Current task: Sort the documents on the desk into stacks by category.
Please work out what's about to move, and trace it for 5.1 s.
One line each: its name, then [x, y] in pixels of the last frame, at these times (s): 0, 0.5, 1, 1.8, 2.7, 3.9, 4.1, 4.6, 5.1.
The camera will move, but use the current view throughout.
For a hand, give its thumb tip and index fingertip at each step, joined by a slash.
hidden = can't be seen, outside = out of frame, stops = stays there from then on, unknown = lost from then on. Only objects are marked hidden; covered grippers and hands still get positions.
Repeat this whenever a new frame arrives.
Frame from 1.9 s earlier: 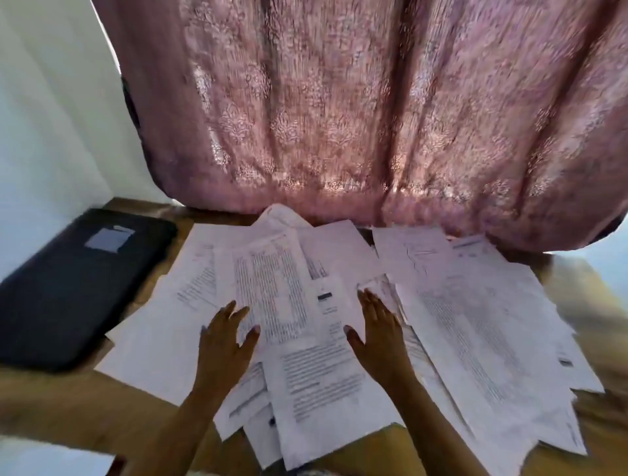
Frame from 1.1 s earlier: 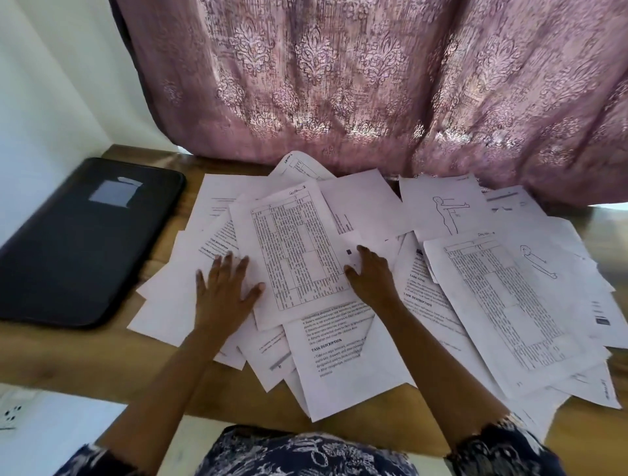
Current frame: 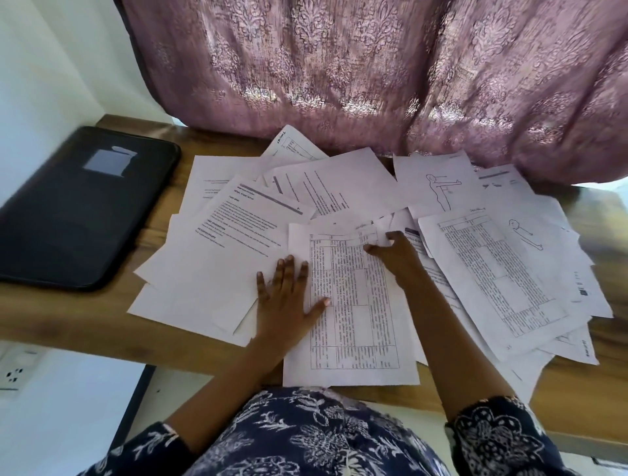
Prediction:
sheet with printed table: [350, 304] [378, 304] [387, 304] hidden hidden hidden hidden hidden hidden
text sheet with grey header: [224, 250] [230, 245] [305, 285] [360, 307] [312, 275] [297, 243] hidden hidden hidden
sheet with printed table: [500, 275] [500, 275] [500, 275] [500, 275] [500, 275] [354, 279] [326, 272] [320, 269] [307, 262]
sheet with human figure drawing: [439, 186] [439, 186] [439, 186] [439, 186] [439, 186] [439, 186] [439, 186] [447, 206] [391, 288]
left hand: [326, 296]/[302, 266] [230, 263]/[206, 245] [260, 254]/[237, 234] [285, 282]/[260, 257] [276, 248]/[256, 221] [332, 253]/[326, 242] [278, 237]/[264, 209] [319, 264]/[298, 230] [284, 233]/[286, 226]
right hand: [362, 245]/[384, 235] [408, 257]/[414, 249] [395, 252]/[399, 245] [375, 242]/[379, 223] [363, 228]/[376, 209] [339, 276]/[352, 257] [342, 272]/[350, 245] [424, 244]/[424, 239] [305, 322]/[304, 305]

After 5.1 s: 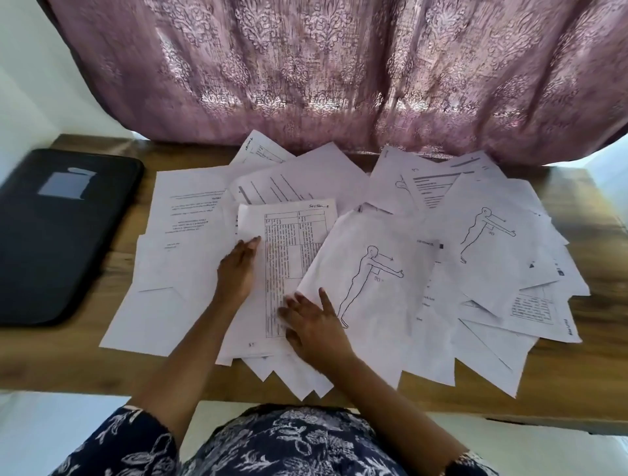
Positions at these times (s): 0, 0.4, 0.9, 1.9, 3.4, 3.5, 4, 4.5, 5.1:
sheet with printed table: [283, 270] [270, 256] hidden hidden hidden hidden hidden hidden hidden
sheet with human figure drawing: [368, 290] [322, 308] [285, 277] [277, 277] hidden hidden hidden hidden hidden
text sheet with a few lines: [304, 179] [304, 179] [298, 178] [367, 230] [283, 278] [283, 278] [283, 278] [283, 278] hidden
text sheet with dark header: [437, 314] [437, 314] [437, 314] [437, 314] [384, 297] [384, 296] [381, 264] [359, 196] [273, 280]
left hand: [255, 243]/[258, 235] [248, 262]/[240, 240] [246, 263]/[242, 240] [247, 261]/[241, 237] [250, 263]/[236, 237] [250, 263]/[235, 237] [247, 261]/[235, 238] [247, 262]/[235, 238] [249, 260]/[223, 233]
right hand: [284, 333]/[283, 315] [295, 296]/[311, 270] [312, 210]/[319, 188] [354, 290]/[360, 289] [377, 267]/[426, 237] [390, 263]/[418, 232] [387, 224]/[393, 201] [374, 166]/[368, 154] [284, 245]/[307, 221]

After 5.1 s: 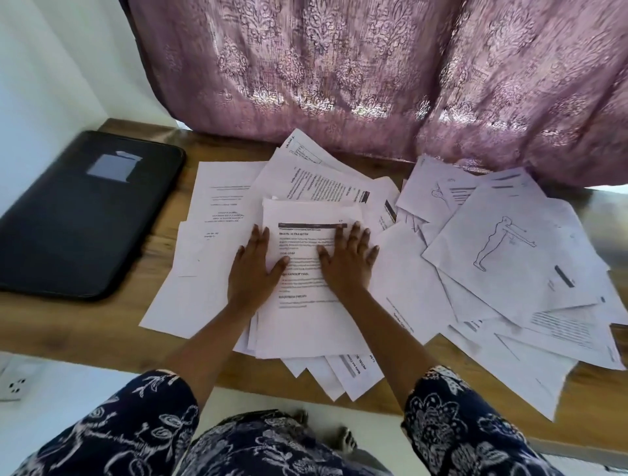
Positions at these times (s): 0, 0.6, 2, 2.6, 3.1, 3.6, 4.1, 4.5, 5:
text sheet with dark header: [309, 278] [316, 276] [143, 212] [205, 234] [216, 231] stops
sheet with human figure drawing: [505, 250] [505, 250] [505, 250] [505, 250] [505, 250] [505, 250] outside [608, 257] outside
left hand: [285, 255]/[262, 226] [290, 256]/[270, 229] [98, 240]/[80, 224] [165, 242]/[152, 224] [339, 260]/[327, 233] [374, 245]/[360, 227] [474, 246]/[448, 224] [478, 258]/[448, 225] [503, 269]/[465, 228]
right hand: [321, 244]/[344, 222] [349, 270]/[350, 262] [226, 223]/[231, 216] [314, 249]/[323, 221] [370, 228]/[385, 208] [454, 238]/[469, 226] [507, 244]/[524, 226] [555, 247]/[574, 235] [551, 255]/[570, 236]

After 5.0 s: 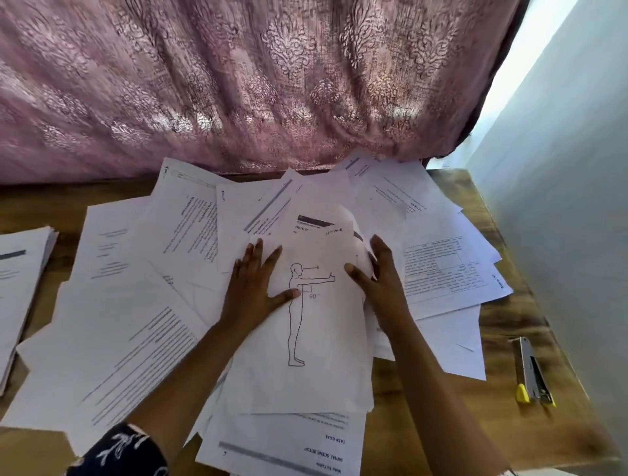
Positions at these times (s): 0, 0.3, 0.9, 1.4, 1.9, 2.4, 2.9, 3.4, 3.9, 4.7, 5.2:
sheet with human figure drawing: [304, 316] [310, 297] [328, 240] [356, 230] [339, 232] [404, 210] [408, 274] [253, 331] [274, 353] [283, 319] [295, 277]
text sheet with grey header band: [285, 442] [285, 442] [285, 442] [287, 363] [287, 365] [309, 330] [288, 357] hidden hidden hidden hidden
left hand: [301, 289]/[278, 244] [299, 264]/[268, 230] [281, 262]/[258, 239] [279, 267]/[272, 252] [276, 271]/[262, 238] [244, 258]/[240, 239] [291, 234]/[289, 220] [306, 250]/[313, 236] [350, 280]/[373, 269] [316, 316]/[317, 285] [311, 242]/[307, 214]
right hand: [345, 264]/[374, 235] [358, 268]/[366, 252] [335, 210]/[352, 184] [363, 200]/[365, 177] [335, 203]/[332, 182] [434, 160]/[443, 146] [481, 240]/[486, 235] [302, 368]/[311, 358] [315, 372]/[305, 409] [341, 304]/[357, 295] [336, 208]/[318, 185]

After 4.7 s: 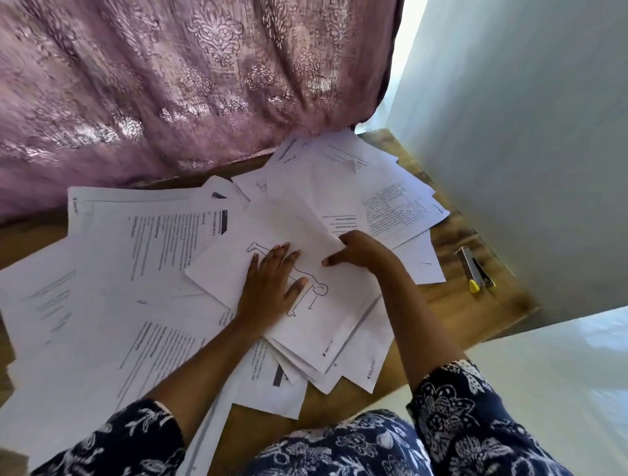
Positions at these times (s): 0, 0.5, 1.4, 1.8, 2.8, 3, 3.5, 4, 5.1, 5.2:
sheet with human figure drawing: [286, 278] [296, 231] [199, 211] [83, 236] outside outside outside stops
sheet with long text paragraphs: [147, 363] [147, 363] [147, 363] [147, 363] [147, 363] [147, 363] [151, 385] [176, 351] [121, 360] [130, 347]
text sheet with black header bar: [162, 240] [162, 240] [162, 240] [162, 240] [162, 240] [162, 240] [162, 240] [162, 240] [206, 272] [187, 308]
left hand: [304, 279]/[295, 255] [284, 214]/[271, 191] [143, 237]/[87, 208] outside outside outside [174, 371]/[162, 343] [161, 308]/[151, 289] [48, 346]/[46, 321] [79, 334]/[84, 315]
right hand: [322, 263]/[332, 253] [298, 177]/[275, 161] [203, 213]/[209, 198] [84, 227]/[81, 206] outside [54, 397]/[49, 370] [218, 345]/[249, 303] [203, 291]/[202, 285] [246, 196]/[221, 191] [197, 220]/[171, 213]

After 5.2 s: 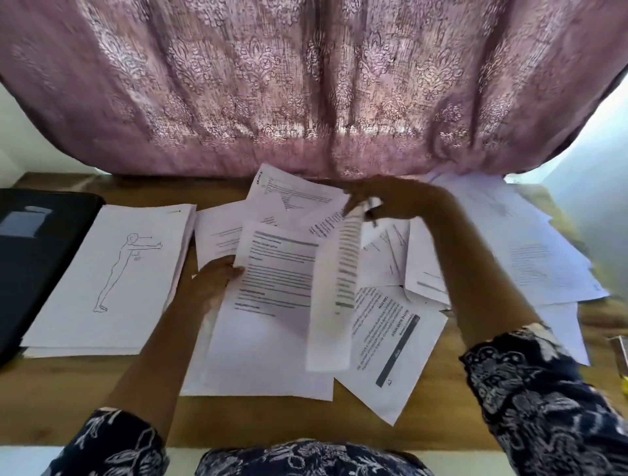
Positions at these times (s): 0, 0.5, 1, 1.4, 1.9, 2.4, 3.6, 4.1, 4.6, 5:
text sheet with black header bar: [336, 285] [314, 316] [347, 312] [342, 369] hidden hidden hidden hidden hidden hidden
creased text sheet: [427, 260] [427, 260] [451, 240] [342, 299] [355, 297] [333, 331] hidden hidden hidden hidden
sheet with printed table: [545, 265] [545, 265] [545, 265] [545, 265] [524, 262] [417, 264] [354, 297] [338, 300] [294, 284] hidden
sheet with printed table: hidden hidden hidden hidden hidden [525, 260] [507, 269] [496, 289] [349, 314] [336, 294]
left hand: [243, 274]/[251, 261] [279, 276]/[279, 262] [318, 268]/[320, 255] [308, 240]/[324, 250] [328, 281]/[326, 256] [322, 245]/[323, 236] [293, 274]/[278, 244] [291, 275]/[267, 250] [284, 265]/[280, 251] [298, 282]/[276, 258]
right hand: [362, 217]/[343, 205] [335, 254]/[350, 229] [431, 249]/[419, 243] [426, 285]/[418, 283] [447, 263]/[469, 254] [377, 305]/[360, 288] [442, 262]/[451, 228] [436, 261]/[439, 238] [296, 238]/[325, 228] [403, 258]/[433, 236]

